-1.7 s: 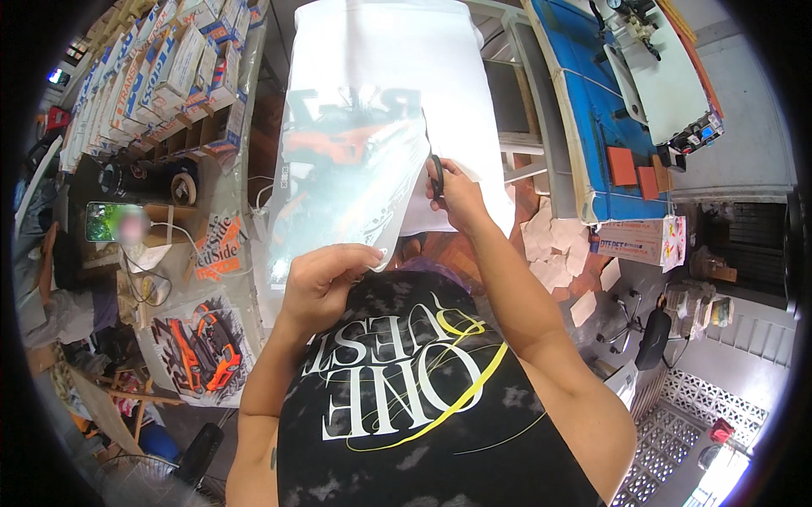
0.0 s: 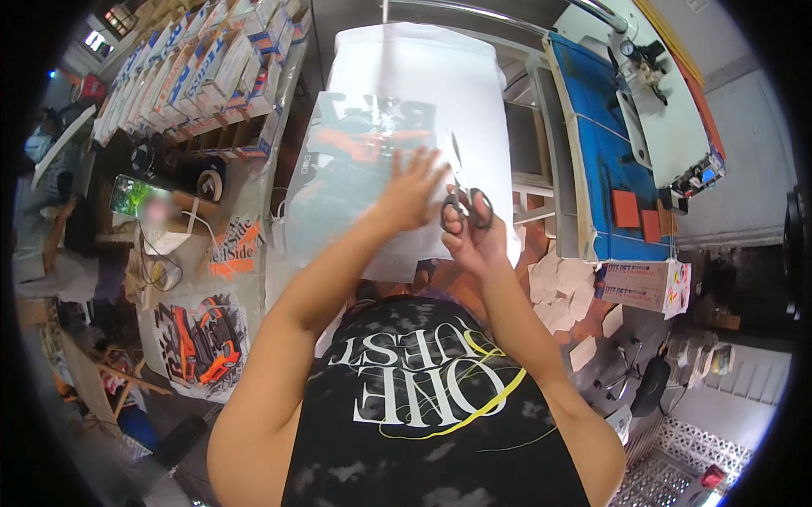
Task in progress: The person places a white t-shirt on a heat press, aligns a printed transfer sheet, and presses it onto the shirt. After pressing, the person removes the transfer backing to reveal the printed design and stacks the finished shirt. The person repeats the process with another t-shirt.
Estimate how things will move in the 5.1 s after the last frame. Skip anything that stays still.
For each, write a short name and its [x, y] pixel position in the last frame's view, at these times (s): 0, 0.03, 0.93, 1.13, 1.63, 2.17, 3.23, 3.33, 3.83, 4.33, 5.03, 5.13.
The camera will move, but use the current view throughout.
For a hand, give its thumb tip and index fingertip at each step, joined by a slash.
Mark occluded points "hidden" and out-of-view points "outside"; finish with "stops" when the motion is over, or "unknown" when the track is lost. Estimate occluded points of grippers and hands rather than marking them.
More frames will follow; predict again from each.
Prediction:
orange RX-7 car transfer sheet: [362, 177] [361, 177] [372, 179] [372, 179] [321, 169] [433, 135] [428, 111] [424, 111] [430, 106] [423, 101] stops
white t-shirt: [412, 139] [412, 139] [412, 139] [412, 139] [412, 139] [412, 139] [412, 139] [412, 139] [412, 139] [419, 136] [422, 112] [422, 112]
left hand: [430, 200]/[435, 165] [441, 206]/[452, 173] [290, 295]/[292, 291] [298, 289]/[295, 292] [249, 185]/[244, 184] [450, 234]/[460, 206] [414, 66]/[418, 53] [420, 60]/[423, 49] [421, 46]/[421, 47] [349, 47]/[347, 47] [377, 171]/[373, 136] [378, 168]/[372, 133]
right hand: [480, 191]/[454, 188] [487, 193]/[459, 190] [716, 125]/[719, 128] [714, 130]/[716, 127] [607, 106]/[603, 100] [471, 176]/[474, 176] [458, 108]/[465, 95] [441, 76]/[445, 65] [435, 47]/[435, 49] [492, 61]/[492, 63] [464, 178]/[478, 151] [465, 175]/[479, 147]

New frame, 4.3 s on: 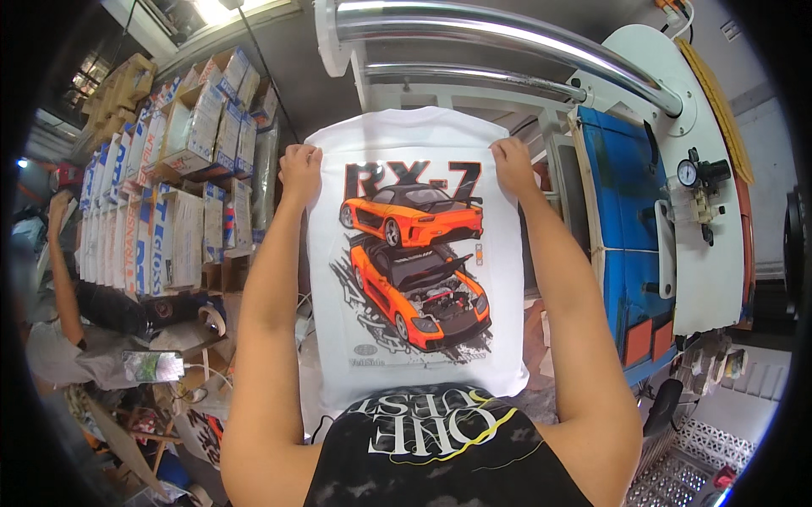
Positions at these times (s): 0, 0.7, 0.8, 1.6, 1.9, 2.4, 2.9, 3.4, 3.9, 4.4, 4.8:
left hand: [318, 154]/[316, 152] [370, 332]/[359, 296] [370, 329]/[358, 293] [367, 331]/[355, 300] [365, 330]/[355, 300] [362, 331]/[352, 301] [360, 331]/[349, 301] [360, 331]/[348, 300] [361, 331]/[350, 299] [361, 331]/[350, 301] [341, 305]/[331, 283]
right hand: [494, 149]/[494, 149] [461, 330]/[477, 296] [461, 326]/[477, 291] [468, 330]/[480, 303] stops

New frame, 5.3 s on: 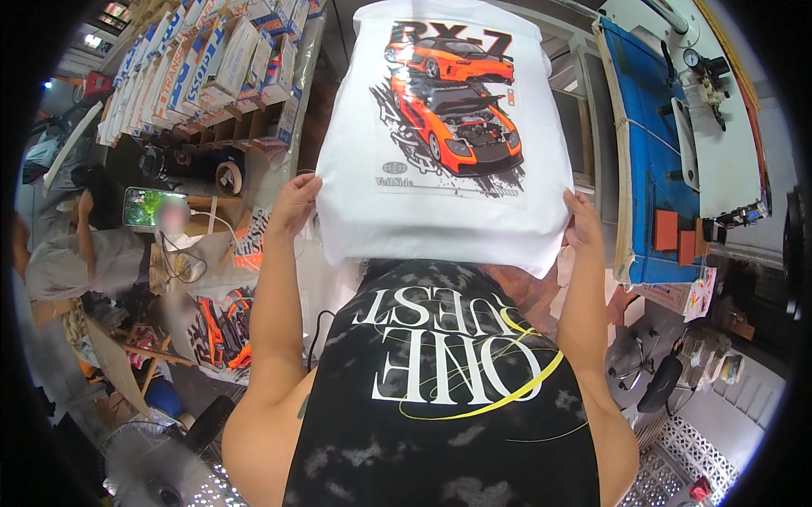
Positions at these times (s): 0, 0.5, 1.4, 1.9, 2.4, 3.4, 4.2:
blue and white heat press head: [672, 146] [672, 146] [672, 146] [672, 146] [674, 142] [626, 116] [436, 83]
left hand: [318, 176]/[325, 174] [306, 180]/[311, 177] [312, 183]/[317, 179] [319, 184]/[318, 173] [376, 203]/[377, 186] [362, 189]/[366, 176] [369, 285]/[366, 286]
right hand: [563, 190]/[557, 189] [565, 198]/[561, 194] [567, 198]/[562, 194] [568, 201]/[569, 200] [712, 219]/[718, 222] [652, 197]/[675, 198] [468, 168]/[562, 99]

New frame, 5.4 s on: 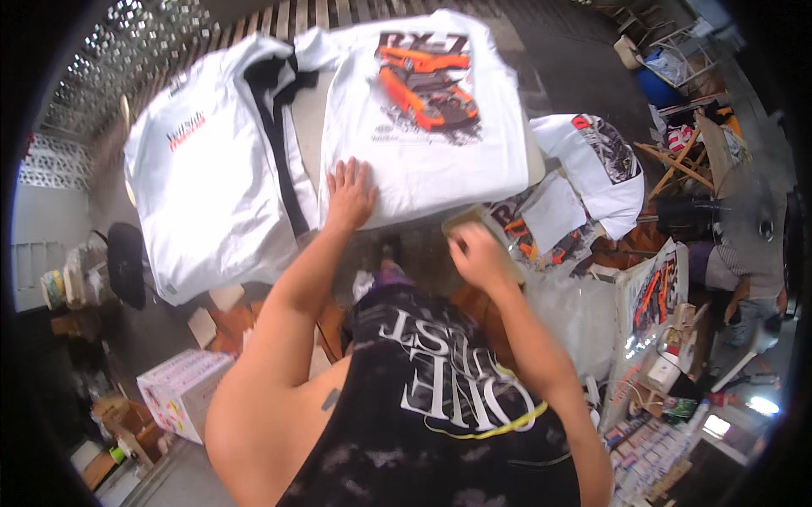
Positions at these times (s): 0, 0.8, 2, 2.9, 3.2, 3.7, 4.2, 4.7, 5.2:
white printed t-shirt: [425, 117] [434, 118] outside outside [387, 501] [395, 500] [402, 504] stops
small clear backing film: hidden hidden hidden outside [381, 484] [379, 481] [380, 472] [381, 490] [383, 484]
left hand: [373, 189]/[366, 163] [421, 59]/[418, 57] outside [440, 474]/[442, 487] [430, 434]/[426, 446] [414, 434]/[409, 448] [410, 440]/[406, 453] [415, 463]/[409, 475] [418, 455]/[413, 464]
right hand: [454, 245]/[457, 239] [431, 223]/[446, 203] outside [282, 505]/outside [273, 478]/[281, 483] outside outside [382, 474]/[392, 483] [381, 485]/[383, 491]

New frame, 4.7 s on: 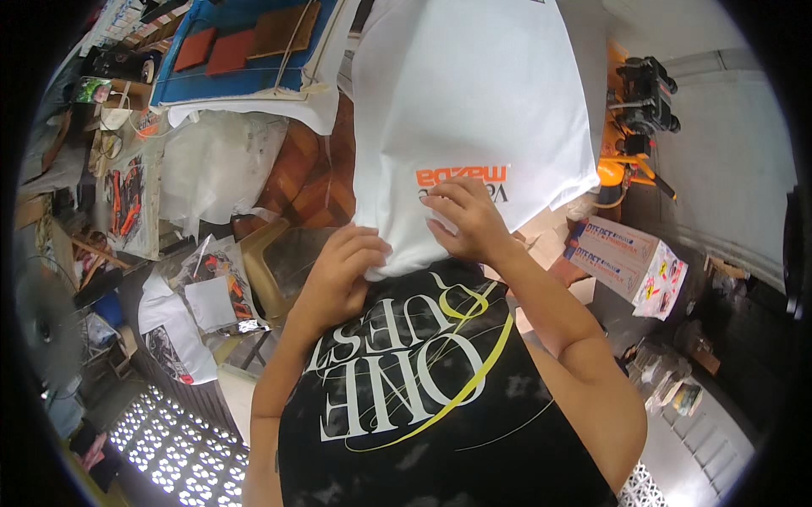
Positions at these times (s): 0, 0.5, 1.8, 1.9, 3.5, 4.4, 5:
white t-shirt: [273, 112] [273, 112] [273, 112] [273, 112] [273, 112] [273, 112] outside
blue and white heat press head: [241, 38] [241, 38] outside outside outside outside outside
white printed t-shirt: [463, 114] [467, 107] [395, 29] stops
left hand: [359, 275]/[376, 263] [361, 259]/[372, 252] [200, 12]/outside [202, 10]/outside [238, 183]/[242, 184] [185, 106]/[193, 107] [179, 104]/[183, 106]
right hand: [438, 216]/[432, 200] [461, 177]/[471, 153] [549, 174]/[553, 170] [529, 157]/[531, 152] outside outside [338, 62]/[365, 56]

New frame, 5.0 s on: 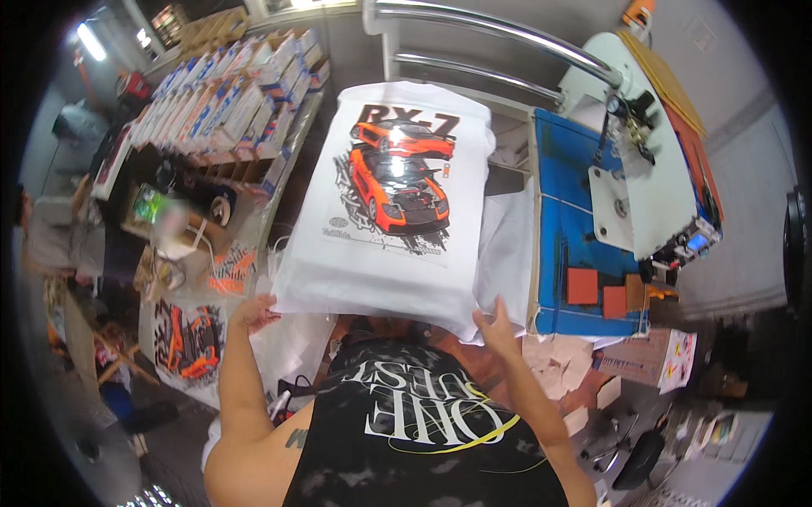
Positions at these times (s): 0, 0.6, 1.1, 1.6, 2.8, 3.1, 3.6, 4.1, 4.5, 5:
orange RX-7 car transfer sheet: [396, 175] [338, 489] hidden outside outside stops
white t-shirt: [393, 203] [301, 484] outside outside outside outside stops
small clear backing film: hidden hidden hidden hidden outside [309, 445] hidden hidden hidden hidden
small white cloth: [298, 470] [298, 470] [298, 470] [298, 470] [298, 470] [298, 470] [298, 470] [292, 478] [382, 458] [419, 444]
left hand: [275, 296]/[278, 298] [206, 425]/[204, 414] unknown
right hand: [484, 309]/[498, 296] [604, 73]/[548, 35] outside outside outside [316, 449]/[318, 447] [388, 399]/[386, 390] [409, 419]/[409, 410] [369, 420]/[365, 415] [452, 414]/[456, 406]

